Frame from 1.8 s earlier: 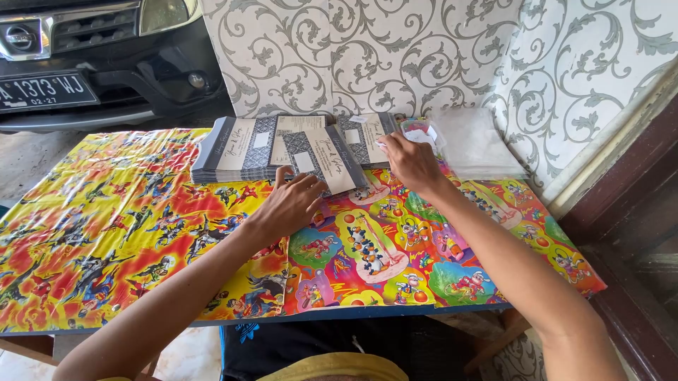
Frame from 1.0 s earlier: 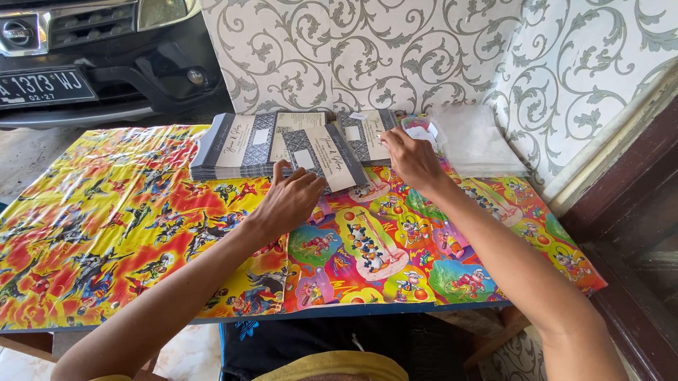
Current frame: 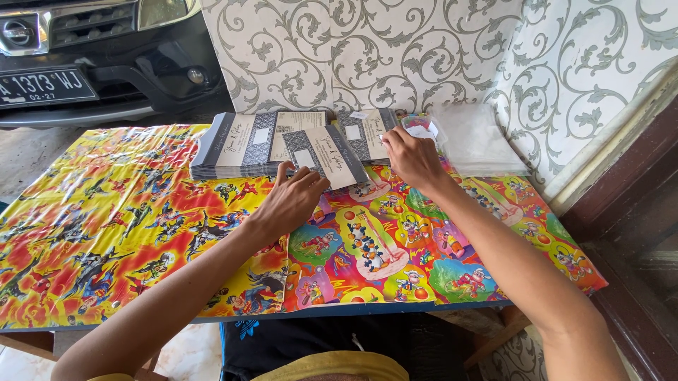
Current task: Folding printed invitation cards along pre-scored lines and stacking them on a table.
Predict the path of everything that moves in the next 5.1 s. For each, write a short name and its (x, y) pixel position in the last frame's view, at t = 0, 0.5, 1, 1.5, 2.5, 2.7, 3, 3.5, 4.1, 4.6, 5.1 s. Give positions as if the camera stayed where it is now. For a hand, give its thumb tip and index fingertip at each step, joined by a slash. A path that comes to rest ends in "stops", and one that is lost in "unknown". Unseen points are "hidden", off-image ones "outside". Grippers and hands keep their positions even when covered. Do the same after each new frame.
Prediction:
small white paper label: (383, 139) (384, 139) (384, 140) (384, 140) (372, 149) (365, 152) (362, 156) (345, 174) hidden hidden (344, 181)
right hand: (386, 141)/(384, 141) (386, 142)/(386, 141) (387, 142)/(384, 142) (387, 143)/(385, 142) (374, 148)/(372, 144) (366, 161)/(363, 147) (363, 175)/(363, 151) (344, 176)/(348, 186) (343, 188)/(348, 191) stops

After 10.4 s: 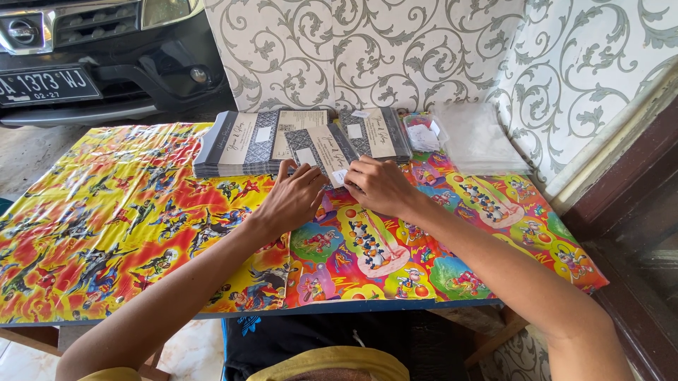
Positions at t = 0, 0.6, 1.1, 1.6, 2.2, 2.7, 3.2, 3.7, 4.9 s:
small white paper label: (339, 178) (339, 177) (341, 178) (341, 178) (307, 143) (307, 143) (307, 143) (307, 143) (311, 137)
left hand: (322, 192)/(323, 185) (320, 189)/(322, 187) (322, 191)/(324, 184) (321, 191)/(324, 184) (322, 192)/(326, 183) (321, 191)/(323, 191) (319, 183)/(301, 176) (309, 188)/(299, 169) (308, 179)/(297, 160)
right hand: (346, 185)/(351, 183) (346, 185)/(351, 184) (361, 187)/(368, 188) (357, 194)/(363, 195) (362, 194)/(349, 175) (369, 178)/(361, 167) (366, 169)/(373, 161) (371, 176)/(377, 165) (374, 174)/(382, 154)

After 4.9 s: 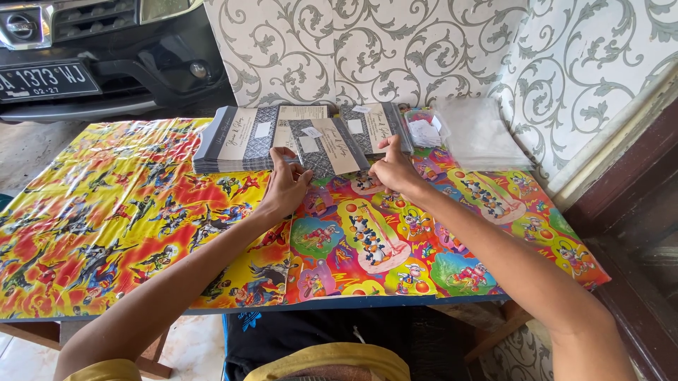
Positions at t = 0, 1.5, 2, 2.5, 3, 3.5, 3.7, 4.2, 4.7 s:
left hand: (308, 174)/(297, 156) (330, 197)/(330, 185) (324, 190)/(325, 189) (323, 193)/(322, 191) (326, 192)/(322, 192) stops
right hand: (375, 169)/(383, 149) (350, 188)/(357, 189) (351, 193)/(355, 185) (353, 194)/(356, 193) (352, 192)/(357, 196) (350, 194)/(360, 197) (350, 192)/(359, 197) (358, 190)/(362, 187) (360, 191)/(364, 187)

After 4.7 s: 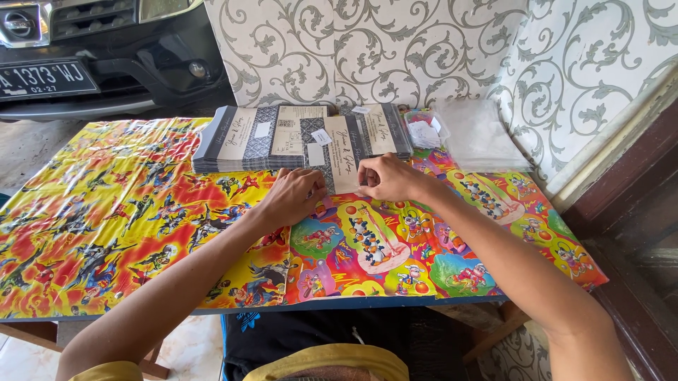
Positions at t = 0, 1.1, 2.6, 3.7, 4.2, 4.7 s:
grey and cream invitation card: (334, 153) (335, 154) (334, 156) (334, 154) (331, 137) (327, 142)
small white paper label: (321, 137) (320, 137) (321, 139) (322, 139) (314, 121) (308, 131)
left hand: (327, 190)/(321, 191) (323, 191)/(321, 185) (325, 184)/(326, 186) (312, 175)/(302, 185) (300, 153)/(301, 162) (318, 169)/(293, 156)
right hand: (359, 192)/(363, 188) (363, 188)/(363, 172) (350, 170)/(353, 177) (365, 164)/(369, 164) (365, 145)/(378, 136) (366, 145)/(378, 134)

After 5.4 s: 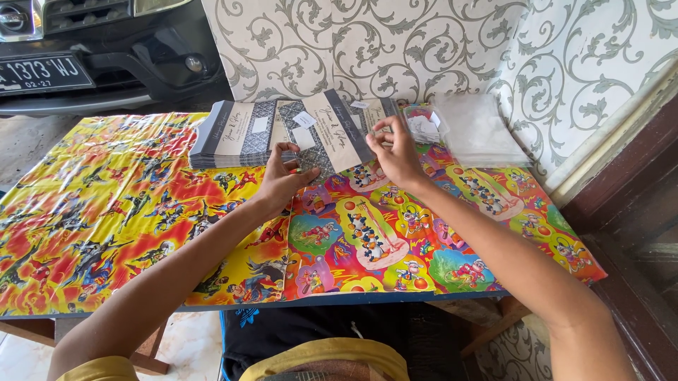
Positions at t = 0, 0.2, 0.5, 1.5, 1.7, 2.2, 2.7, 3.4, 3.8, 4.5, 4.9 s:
grey and cream invitation card: (324, 133) (322, 145) (320, 145) (326, 131) (327, 131) (328, 129) (333, 125) (340, 121) (332, 123) (319, 140) (319, 139)
small white paper label: (304, 120) (305, 131) (303, 129) (305, 120) (306, 121) (305, 117) (312, 114) (321, 105) (312, 109) (298, 121) (298, 121)
left hand: (318, 171)/(298, 151) (318, 172)/(298, 151) (321, 167)/(300, 146) (324, 172)/(307, 149) (323, 170)/(307, 148) (321, 171)/(307, 149) (317, 162)/(305, 149) (308, 159)/(307, 155) (320, 159)/(319, 179) stops
right hand: (371, 132)/(376, 126) (362, 146)/(360, 135) (357, 169)/(347, 159) (367, 145)/(359, 151) (369, 144)/(360, 149) (371, 144)/(360, 148) (372, 140)/(364, 145) (379, 133)/(372, 140) (366, 139)/(362, 145) (355, 163)/(355, 156) (349, 167)/(353, 158)

